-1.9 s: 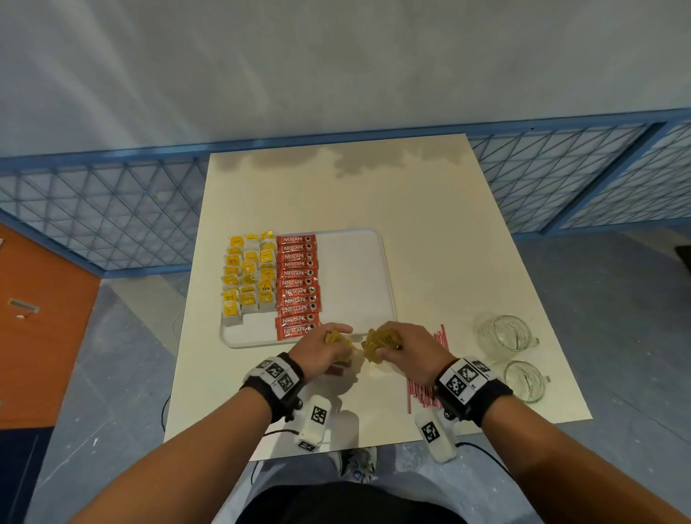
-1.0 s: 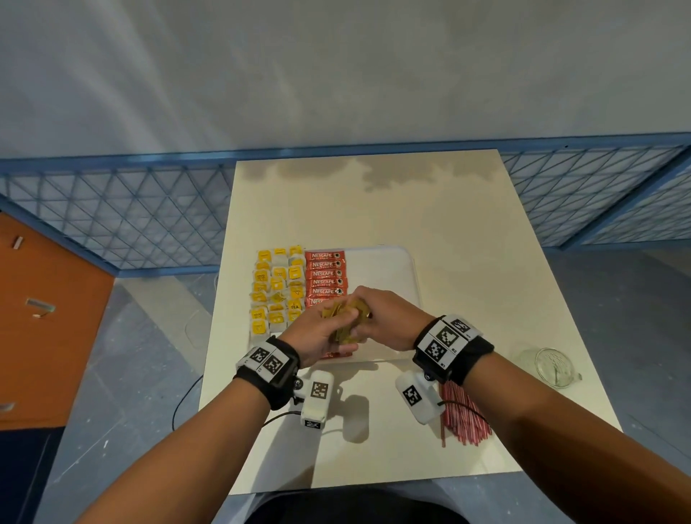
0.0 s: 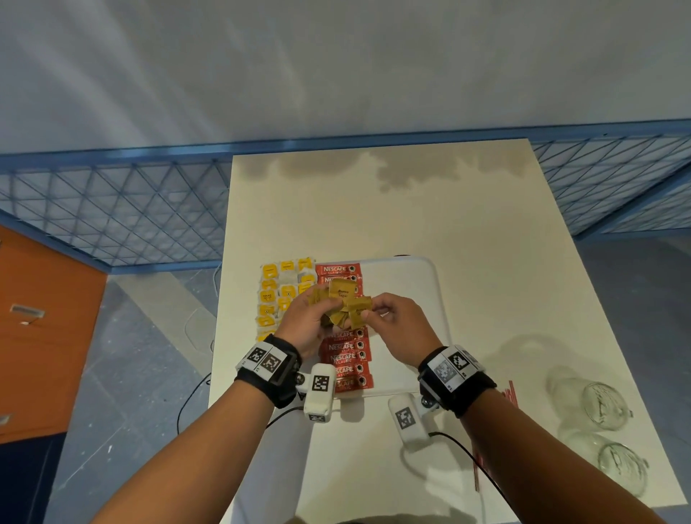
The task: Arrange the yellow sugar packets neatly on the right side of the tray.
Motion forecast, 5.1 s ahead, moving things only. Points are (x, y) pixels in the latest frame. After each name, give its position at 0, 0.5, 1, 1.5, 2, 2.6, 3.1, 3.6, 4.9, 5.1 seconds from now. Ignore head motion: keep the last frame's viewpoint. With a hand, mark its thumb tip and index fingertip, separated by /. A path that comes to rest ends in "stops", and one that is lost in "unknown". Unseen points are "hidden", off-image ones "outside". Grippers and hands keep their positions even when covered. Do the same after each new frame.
stack of yellow sugar packets: (338, 297) (329, 282) (336, 277) (342, 275) (342, 277) (340, 278) (344, 285) (341, 298) stops
yellow sugar packet: (358, 307) (380, 275) (372, 270) stops
yellow sugar packet: hidden hidden hidden hidden (381, 258) (387, 271) stops
yellow sugar packet: hidden hidden hidden hidden hidden hidden (358, 268) (378, 269) (377, 289) (376, 284)
left hand: (342, 301)/(341, 288) (335, 284)/(332, 276) (342, 277)/(336, 274) (350, 276)/(348, 273) (348, 272)/(350, 270) (345, 275)/(344, 276) (355, 278)/(356, 281) (350, 290)/(351, 287) (347, 300)/(348, 295) (350, 299)/(349, 293)
right hand: (365, 311)/(365, 314) (389, 272)/(386, 275) (379, 268)/(382, 267) (370, 261)/(366, 267) (389, 255)/(386, 262) (393, 267)/(396, 282) (370, 270)/(368, 283) (383, 271)/(382, 277) (380, 289)/(389, 302) (383, 284)/(395, 300)

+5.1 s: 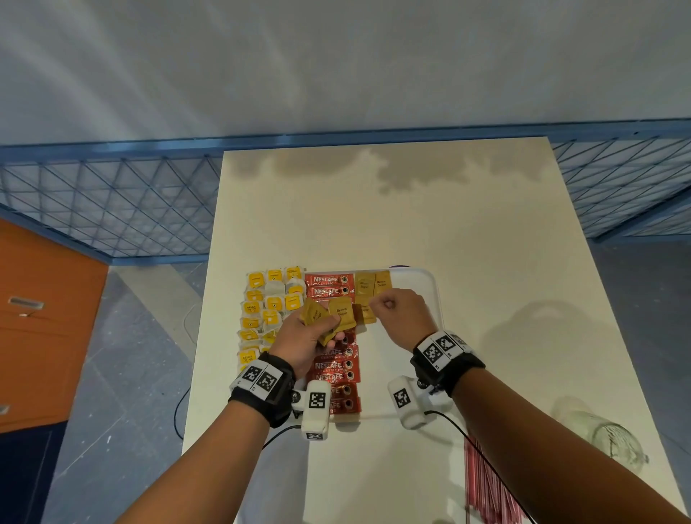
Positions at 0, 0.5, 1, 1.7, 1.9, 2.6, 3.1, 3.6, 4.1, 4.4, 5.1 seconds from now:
stack of yellow sugar packets: (328, 317) (331, 319) (331, 322) (327, 320) (329, 319) (325, 317) (325, 324) (323, 331) (328, 335) (330, 340) (335, 344)
yellow sugar packet: hidden (363, 312) (384, 305) stops
yellow sugar packet: hidden hidden hidden hidden hidden (348, 323) (372, 329) (366, 334) stops
yellow sugar packet: hidden hidden hidden hidden hidden hidden hidden hidden (345, 332) (347, 335) (385, 334)
left hand: (338, 317)/(338, 309) (347, 315)/(345, 308) (339, 325)/(342, 308) (332, 328)/(338, 307) (332, 325)/(339, 308) (343, 322)/(344, 315) (329, 318)/(337, 317) (331, 332)/(333, 327) (345, 341)/(339, 331) (349, 344)/(348, 336) (343, 347)/(350, 334)
right hand: (376, 300)/(388, 320) (372, 306)/(368, 314) (392, 301)/(392, 311) (378, 285)/(368, 280) (377, 285)/(368, 278) (354, 321)/(353, 322) (376, 319)/(373, 318) (369, 326)/(373, 323) (356, 322)/(354, 332) (359, 336)/(357, 334) (396, 329)/(394, 341)

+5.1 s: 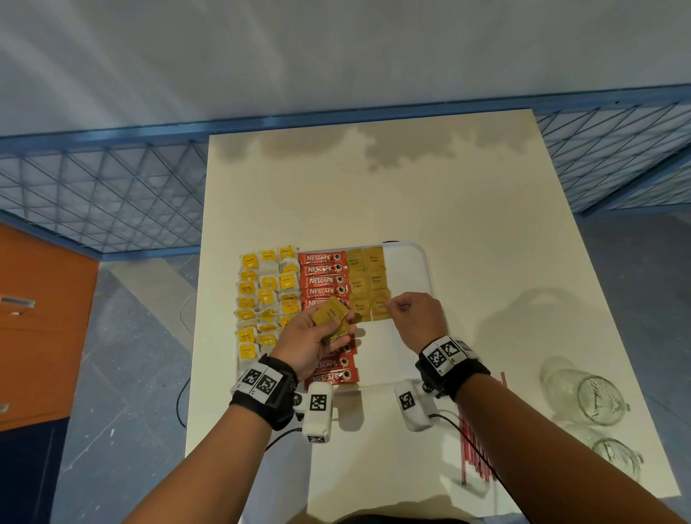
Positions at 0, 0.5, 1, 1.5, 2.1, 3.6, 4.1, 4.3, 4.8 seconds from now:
stack of yellow sugar packets: (330, 317) (332, 314) (335, 319) (324, 329) (330, 329) (334, 333) (342, 333) stops
yellow sugar packet: hidden hidden (354, 315) (362, 330) stops
left hand: (338, 319)/(345, 307) (345, 318)/(345, 315) (347, 322)/(348, 320) (334, 317)/(334, 307) (334, 328)/(336, 310) (339, 337)/(343, 325) (339, 331)/(336, 328) stops
right hand: (390, 301)/(388, 313) (382, 298)/(381, 309) (359, 314)/(357, 317) (372, 326)/(372, 339) (370, 325)/(378, 337) (389, 324)/(388, 329) (393, 323)/(399, 331) (374, 328)/(381, 334) (370, 329)/(377, 327)

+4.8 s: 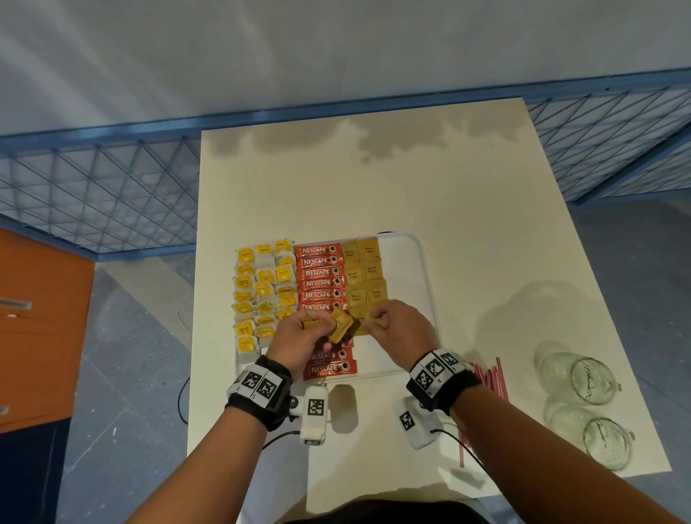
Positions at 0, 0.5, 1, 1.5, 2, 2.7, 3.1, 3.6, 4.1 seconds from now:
stack of yellow sugar packets: (338, 324) (342, 323) (344, 328) (331, 327) (319, 324) (323, 347) (322, 352) (325, 348) (335, 352)
yellow sugar packet: hidden hidden (351, 329) (354, 341) (361, 343) (359, 344) hidden hidden hidden
left hand: (333, 323)/(331, 319) (337, 323)/(334, 318) (338, 330)/(339, 320) (350, 329)/(348, 321) (322, 336)/(333, 311) (328, 337)/(318, 340) (327, 316)/(336, 338) (327, 323)/(326, 337) (331, 331)/(335, 336)
right hand: (366, 319)/(373, 317) (391, 314)/(391, 311) (379, 314)/(379, 313) (360, 340)/(365, 343) (373, 345)/(373, 358) (365, 338)/(379, 356) (341, 343)/(344, 364) (338, 344)/(338, 364) (346, 346)/(345, 361)

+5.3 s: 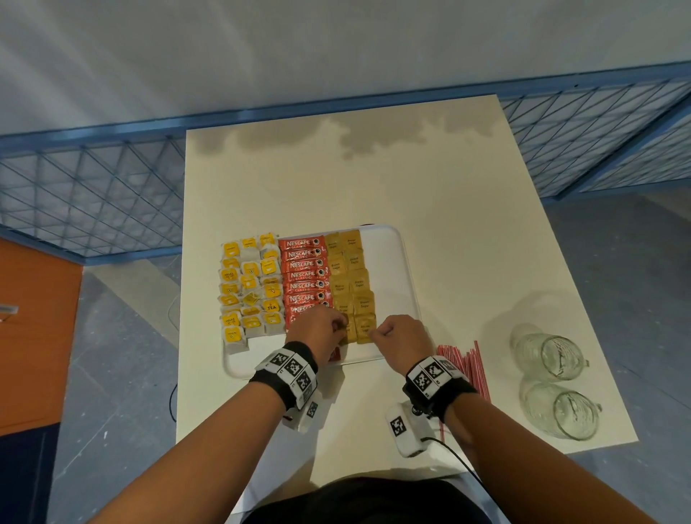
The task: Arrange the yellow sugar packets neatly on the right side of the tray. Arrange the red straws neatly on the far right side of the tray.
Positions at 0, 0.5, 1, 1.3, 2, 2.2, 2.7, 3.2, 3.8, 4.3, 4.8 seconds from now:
bundle of red straws: (468, 370) (468, 370) (468, 370) (469, 391) (475, 384) (477, 383) (482, 360) (489, 350) (477, 347) (471, 349) (476, 351)
left hand: (344, 326)/(345, 320) (351, 333)/(353, 332) (390, 383)/(393, 379) (421, 387)/(422, 379) (430, 382)/(429, 376) (431, 382)/(430, 375) (445, 390)/(442, 380) (457, 396)/(467, 382) (464, 355)/(461, 376) (455, 350)/(466, 369) (456, 359)/(460, 378)
right hand: (373, 329)/(384, 346) (384, 324)/(395, 321) (443, 370)/(476, 349) (444, 393)/(488, 362) (463, 381)/(474, 374) (465, 380)/(475, 375) (465, 356)/(464, 346) (471, 324)/(444, 327) (455, 328)/(426, 328) (450, 326)/(422, 330) (468, 282)/(451, 279)

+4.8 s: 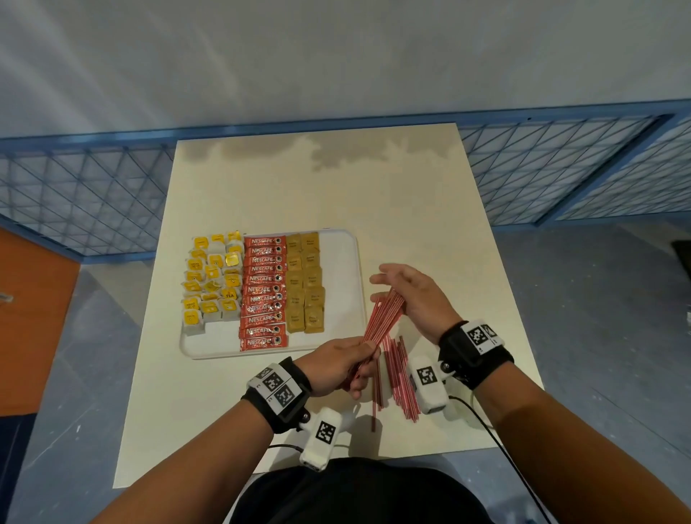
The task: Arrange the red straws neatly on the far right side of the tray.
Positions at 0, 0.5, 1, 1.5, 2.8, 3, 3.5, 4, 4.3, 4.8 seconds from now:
bundle of red straws: (379, 326) (369, 342) (367, 348) (357, 347) (345, 334) (344, 315) (333, 299) (319, 276) (320, 254) (324, 255)
left hand: (375, 341)/(376, 357) (381, 350)/(372, 362) (380, 365)/(368, 373) (368, 360)/(362, 366) (356, 342)/(336, 354) (351, 327)/(337, 342) (346, 317)/(338, 329) (333, 297)/(324, 312) (329, 273)/(322, 288) (309, 264)/(308, 258)
right hand: (390, 273)/(379, 272) (366, 296)/(365, 315) (363, 311)/(375, 334) (355, 321)/(377, 345) (350, 303)/(360, 324) (352, 282)/(351, 280) (330, 286)/(344, 303) (310, 273)/(329, 288) (312, 250)/(327, 263) (313, 251)/(325, 255)

